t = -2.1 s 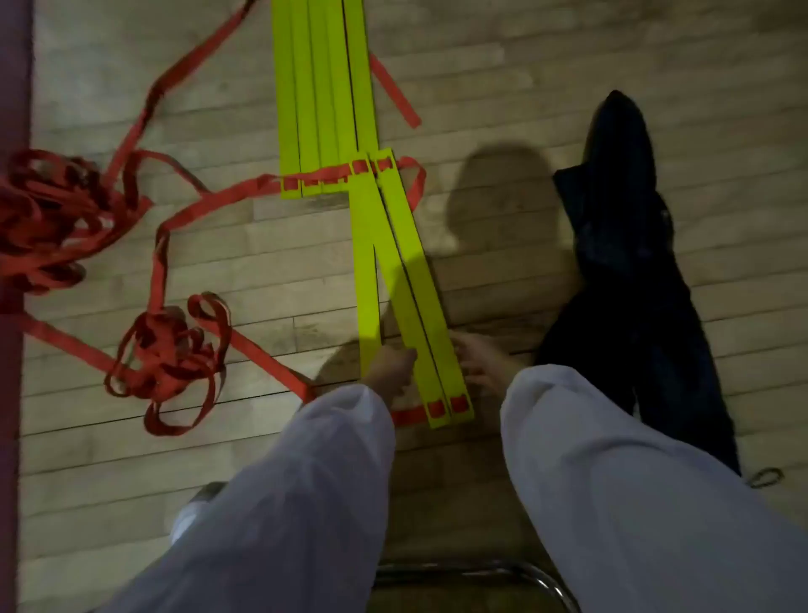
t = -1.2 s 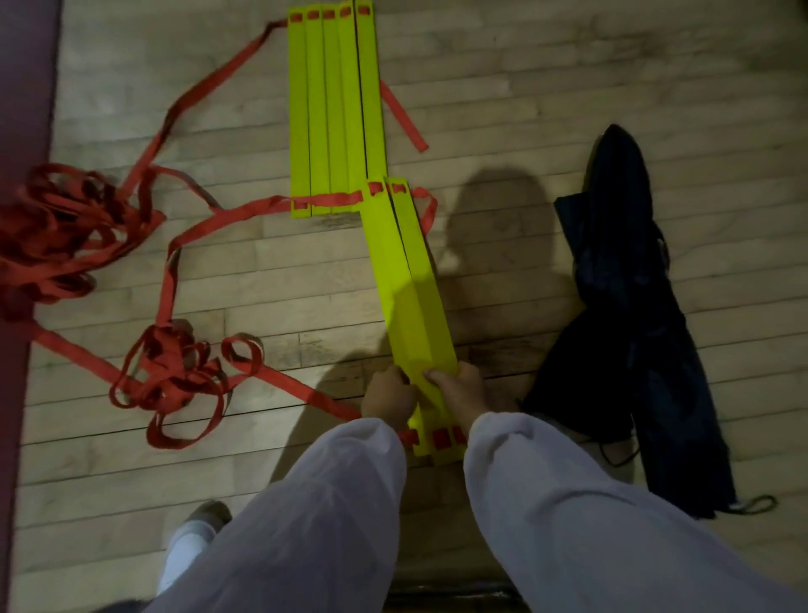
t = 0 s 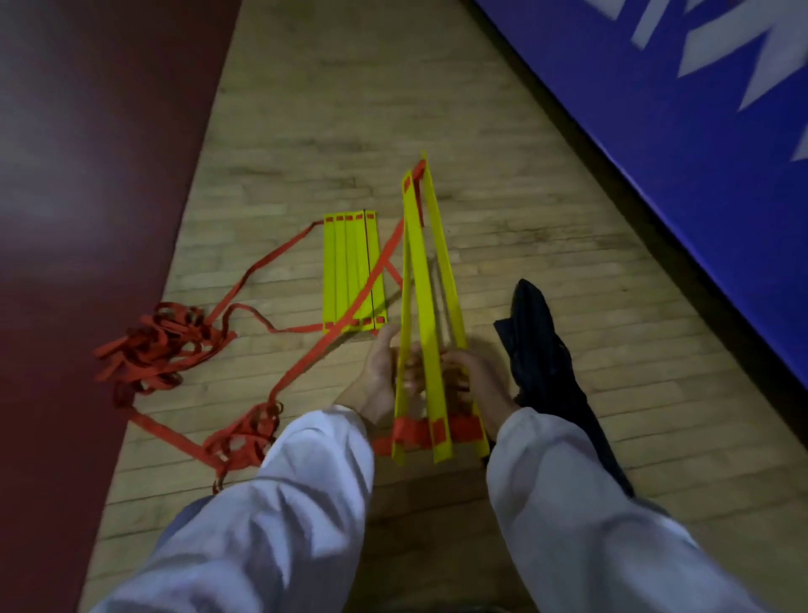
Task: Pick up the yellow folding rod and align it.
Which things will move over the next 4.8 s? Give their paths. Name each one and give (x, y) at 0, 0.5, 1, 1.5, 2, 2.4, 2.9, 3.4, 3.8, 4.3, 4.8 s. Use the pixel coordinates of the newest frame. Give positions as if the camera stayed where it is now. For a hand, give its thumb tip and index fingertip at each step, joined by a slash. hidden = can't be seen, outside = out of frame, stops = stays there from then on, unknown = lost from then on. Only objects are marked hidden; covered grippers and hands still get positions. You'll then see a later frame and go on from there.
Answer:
yellow folding rod slats: (429, 310) (452, 276) (454, 267) (466, 353) (477, 392) (461, 352) (529, 302) (585, 325) (592, 331) (603, 334) (570, 346)
red strap: (246, 436) (390, 419) (407, 443) (435, 475) (417, 475) (425, 517) (430, 464) (453, 444) (424, 397) (453, 451) (417, 407)
left hand: (401, 323)/(414, 355) (461, 345)/(446, 346) (470, 269)/(502, 338) (522, 354)/(484, 416) (487, 361)/(483, 394) (488, 348)/(480, 368) (544, 402)/(507, 443) (621, 564)/(570, 600) (532, 498)/(506, 531) outside/(617, 482) (617, 549)/(590, 569)
right hand: (443, 356)/(436, 367) (474, 353)/(500, 402) (482, 370)/(459, 376) (480, 426)/(477, 446) (506, 545)/(456, 515) (468, 504)/(444, 486) (553, 265)/(509, 329) (649, 290)/(580, 336) (631, 305)/(586, 355) (662, 301)/(607, 357) (606, 326)/(564, 377)

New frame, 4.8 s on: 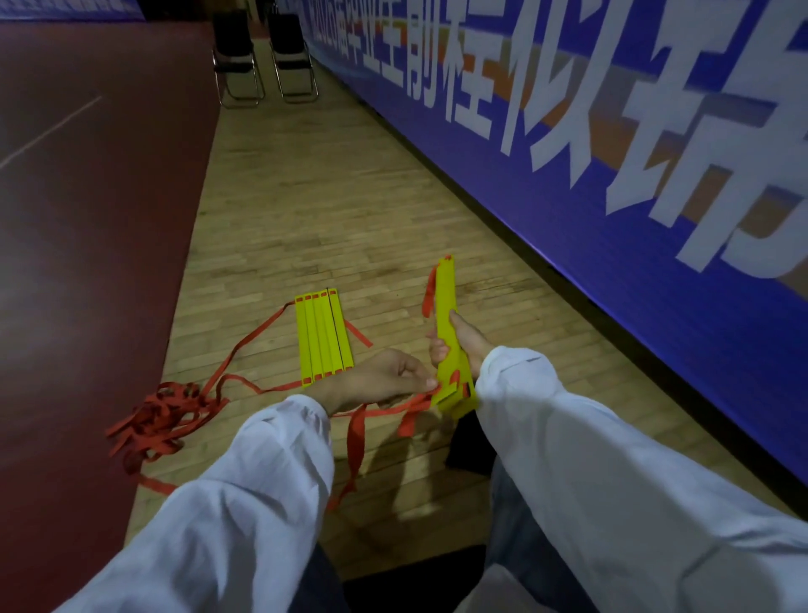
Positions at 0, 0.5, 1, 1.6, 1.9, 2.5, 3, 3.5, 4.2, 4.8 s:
yellow folding rod slats: (447, 332) (449, 336) (411, 321) (379, 303) (388, 261) (392, 295) (402, 286) (409, 271) (367, 281) (421, 370)
red strap: (379, 411) (349, 435) (375, 362) (299, 262) (341, 233) (333, 297) (328, 290) (386, 348) (363, 404) (367, 435)
left hand: (436, 381)/(427, 391) (406, 392)/(417, 397) (394, 285)/(394, 293) (371, 275)/(369, 278) (372, 241)/(370, 258) (335, 235)/(333, 233) (340, 223)/(327, 232) (415, 336)/(412, 337) (392, 319)/(407, 341) (375, 414)/(390, 426)
right hand: (448, 311)/(431, 337) (450, 310)/(437, 339) (414, 334)/(409, 363) (390, 356)/(395, 366) (379, 266)/(386, 300) (388, 279)/(391, 327) (404, 272)/(403, 324) (396, 217)/(393, 261) (414, 330)/(384, 350) (427, 410)/(414, 420)

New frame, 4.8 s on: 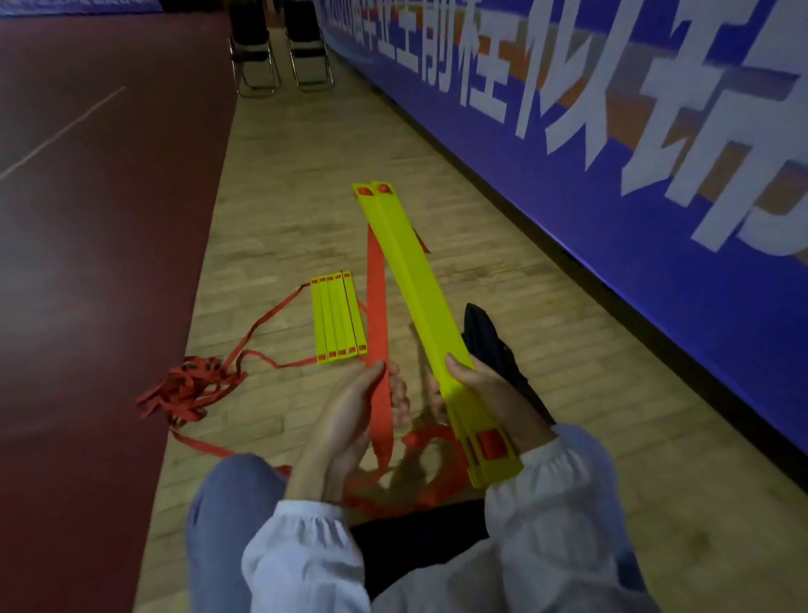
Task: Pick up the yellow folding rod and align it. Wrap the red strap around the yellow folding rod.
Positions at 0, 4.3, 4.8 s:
yellow folding rod slats: (429, 322) (478, 339) (472, 336)
right hand: (435, 357)/(423, 369) (463, 316)/(445, 300) (449, 322)/(439, 315)

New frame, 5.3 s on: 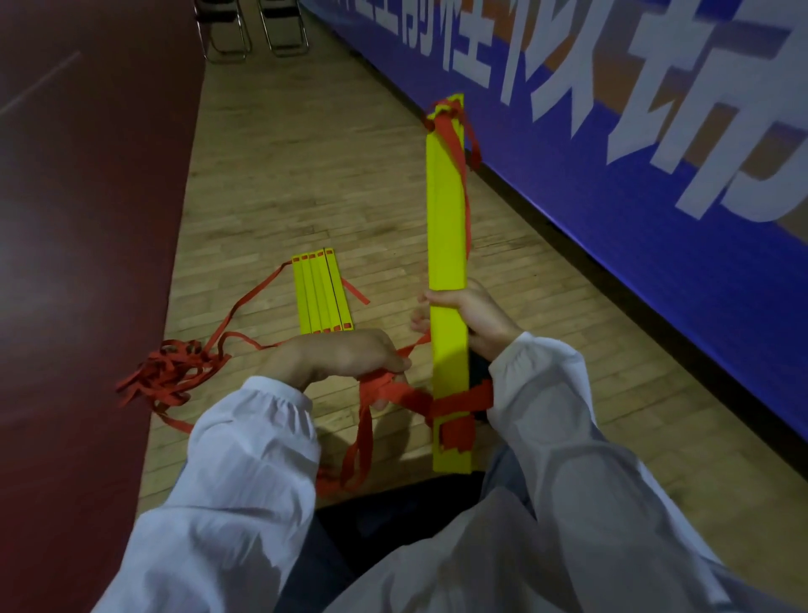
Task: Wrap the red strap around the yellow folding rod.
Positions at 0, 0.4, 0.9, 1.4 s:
yellow folding rod slats: (448, 291) (461, 307) (459, 288) (451, 287)
red strap: (385, 389) (380, 362) (397, 383) (409, 408)
left hand: (411, 360)/(400, 393) (400, 343)/(415, 367) (438, 357)/(408, 385) (436, 382)/(417, 395)
right hand: (419, 293)/(415, 280) (434, 293)/(429, 262) (436, 296)/(459, 258) (460, 262)/(441, 271)

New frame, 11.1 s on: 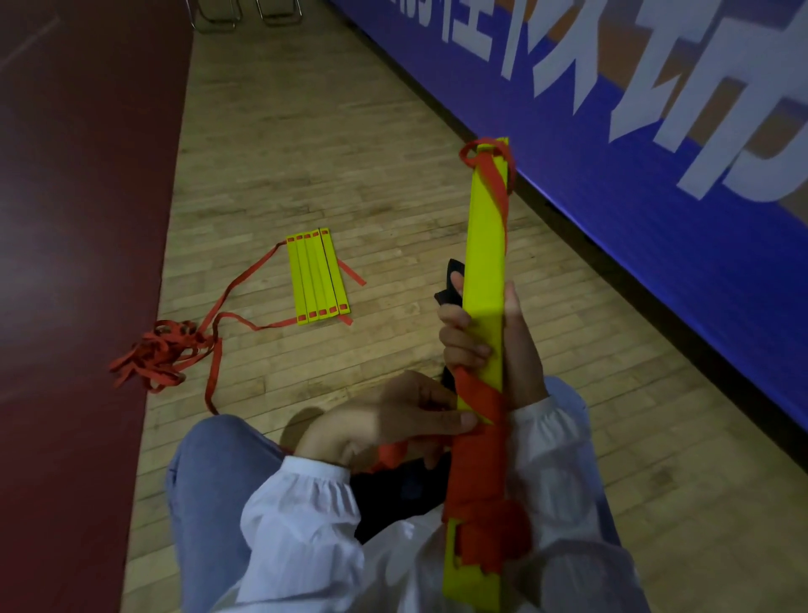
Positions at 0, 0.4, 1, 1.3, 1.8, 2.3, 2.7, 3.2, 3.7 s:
yellow folding rod slats: (482, 360) (476, 348) (421, 310) (347, 260) (335, 232) (327, 289) (311, 273) (304, 268) (272, 291)
red strap: hidden hidden (430, 392) (420, 326) (407, 325) (401, 344) (401, 343) (392, 333) (383, 343)
right hand: (497, 280)/(447, 281) (493, 271)/(444, 283) (423, 296)/(414, 313) (431, 291)/(424, 343) (420, 306)/(417, 347) (417, 334)/(422, 348) (401, 350)/(409, 352) (404, 348)/(414, 341) (383, 359)/(400, 354)

